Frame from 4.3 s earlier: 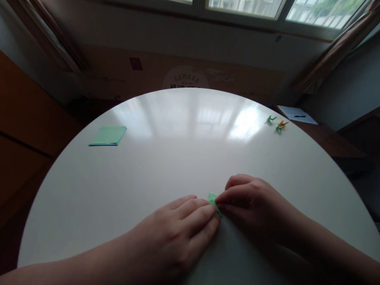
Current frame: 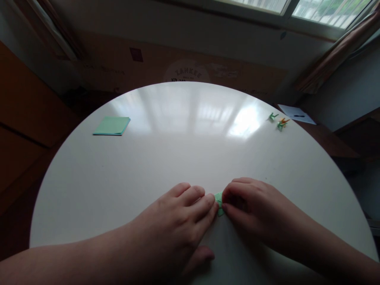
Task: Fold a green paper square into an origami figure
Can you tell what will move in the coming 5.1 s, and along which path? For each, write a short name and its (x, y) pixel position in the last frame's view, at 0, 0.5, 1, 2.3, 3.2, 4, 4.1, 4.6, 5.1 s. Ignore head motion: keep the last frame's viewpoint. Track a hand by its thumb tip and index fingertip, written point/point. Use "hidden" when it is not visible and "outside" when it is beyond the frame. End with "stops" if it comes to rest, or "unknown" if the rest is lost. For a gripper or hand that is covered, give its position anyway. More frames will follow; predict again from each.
left hand: (217, 251)/(221, 208) (217, 250)/(222, 212) (216, 250)/(221, 210) (210, 253)/(226, 213) (209, 254)/(229, 214) (210, 250)/(225, 208) (209, 250)/(225, 209) stops
right hand: (229, 206)/(232, 213) (226, 205)/(233, 212) (225, 202)/(231, 208) (227, 201)/(228, 207) (226, 201)/(228, 208) (229, 200)/(216, 177) (228, 199)/(214, 174) (236, 191)/(220, 161) (230, 193)/(218, 158)

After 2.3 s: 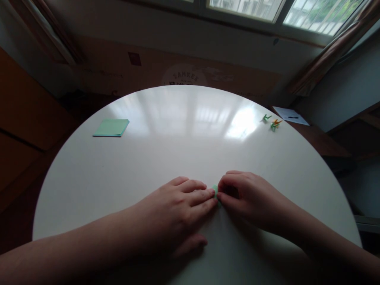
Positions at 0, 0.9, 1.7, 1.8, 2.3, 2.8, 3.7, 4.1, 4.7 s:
left hand: (205, 241)/(221, 205) (205, 242)/(223, 205) (205, 238)/(219, 200) (205, 239)/(219, 201) (206, 239)/(219, 202) (206, 240)/(220, 203) (218, 233)/(221, 204) (209, 225)/(217, 213) (189, 160)/(190, 165)
right hand: (222, 195)/(222, 201) (220, 195)/(223, 201) (223, 193)/(212, 173) (223, 193)/(209, 170) (230, 186)/(215, 159) (225, 188)/(213, 155) (227, 188)/(215, 152) (227, 188)/(215, 154) (223, 207)/(205, 191)

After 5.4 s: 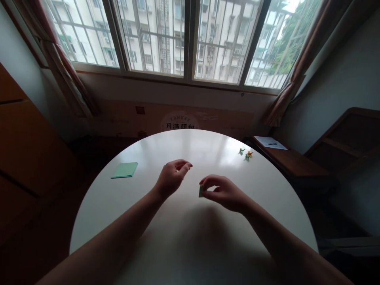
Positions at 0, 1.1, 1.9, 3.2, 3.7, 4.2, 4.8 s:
small folded green origami paper: (202, 192) (205, 183) (208, 176) (213, 174) (211, 177) stops
left hand: (191, 166)/(193, 169) (203, 180)/(203, 186) (208, 183)/(206, 186) (204, 177)/(203, 178) (209, 184)/(205, 178) (207, 179)/(208, 179) (210, 184)/(209, 179)
right hand: (202, 195)/(203, 195) (206, 182)/(208, 187) (210, 179)/(214, 186) (215, 175)/(216, 182) (212, 177)/(214, 184) (210, 181)/(211, 186) (212, 182)/(212, 179)

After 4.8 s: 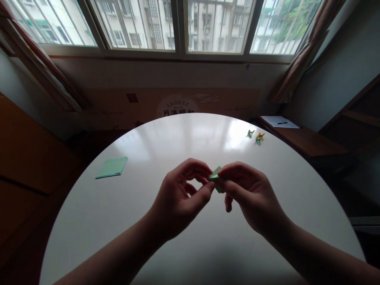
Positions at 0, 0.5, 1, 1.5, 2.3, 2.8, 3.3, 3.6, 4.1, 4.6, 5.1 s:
small folded green origami paper: (217, 179) (217, 185) (218, 187) (218, 187) (218, 190) (219, 191) (221, 192) (221, 192) (222, 192) (221, 189) (220, 188)
left hand: (215, 185)/(213, 178) (213, 186)/(210, 182) (217, 185)/(212, 184) (219, 183)/(217, 189) (217, 185)/(214, 193) (216, 182)/(212, 193) (216, 181)/(217, 193) (215, 181)/(217, 192) (220, 186)/(219, 196) (218, 183)/(219, 194) (218, 185)/(218, 191)
right hand: (218, 183)/(218, 178) (216, 188)/(217, 181) (216, 190)/(218, 182) (220, 189)/(221, 181) (223, 196)/(219, 191) (226, 195)/(226, 192) (225, 199)/(225, 196) (226, 197)/(225, 198) (227, 197)/(225, 200) (227, 186)/(225, 182) (223, 185)/(228, 179)

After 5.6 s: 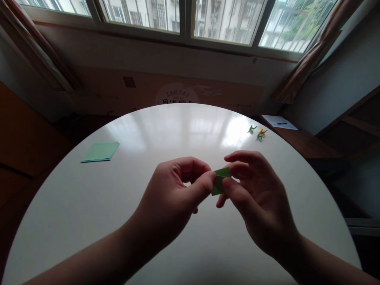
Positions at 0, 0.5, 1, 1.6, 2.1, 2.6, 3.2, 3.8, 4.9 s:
small folded green origami paper: (220, 180) (217, 177) (215, 164) (213, 171) (214, 173) (213, 171) (216, 166) (219, 172) (227, 176)
left hand: (218, 176)/(216, 186) (217, 178)/(217, 181) (220, 178)/(214, 184) (212, 167)/(210, 176) (215, 169)/(211, 178) (218, 177)/(211, 185) (223, 183)/(217, 191) (213, 172)/(218, 167) (218, 179)/(219, 178)
right hand: (223, 179)/(226, 166) (217, 177)/(218, 180) (219, 171)/(219, 171) (215, 176)/(215, 181) (215, 171)/(216, 185) (216, 171)/(216, 183) (216, 172)/(216, 177) (211, 180)/(212, 185) (217, 180)/(211, 181)

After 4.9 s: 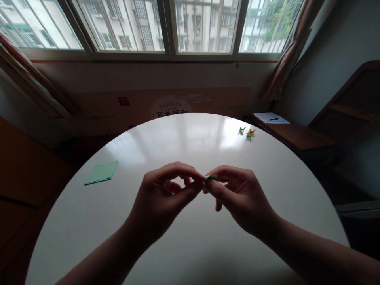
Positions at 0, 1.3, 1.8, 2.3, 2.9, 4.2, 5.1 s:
small folded green origami paper: (210, 180) (202, 183) (202, 186) (200, 186) (197, 190) (197, 193) (199, 189)
left hand: (203, 184)/(203, 182) (200, 178)/(201, 182) (199, 179)/(200, 185) (198, 179)/(200, 187) (193, 183)/(192, 189) (193, 188)/(193, 193) (194, 186)/(193, 191)
right hand: (201, 184)/(198, 186) (204, 176)/(202, 183) (203, 178)/(198, 184) (201, 180)/(202, 184) (197, 184)/(198, 188) (200, 189)/(201, 190) (203, 185)/(204, 186)

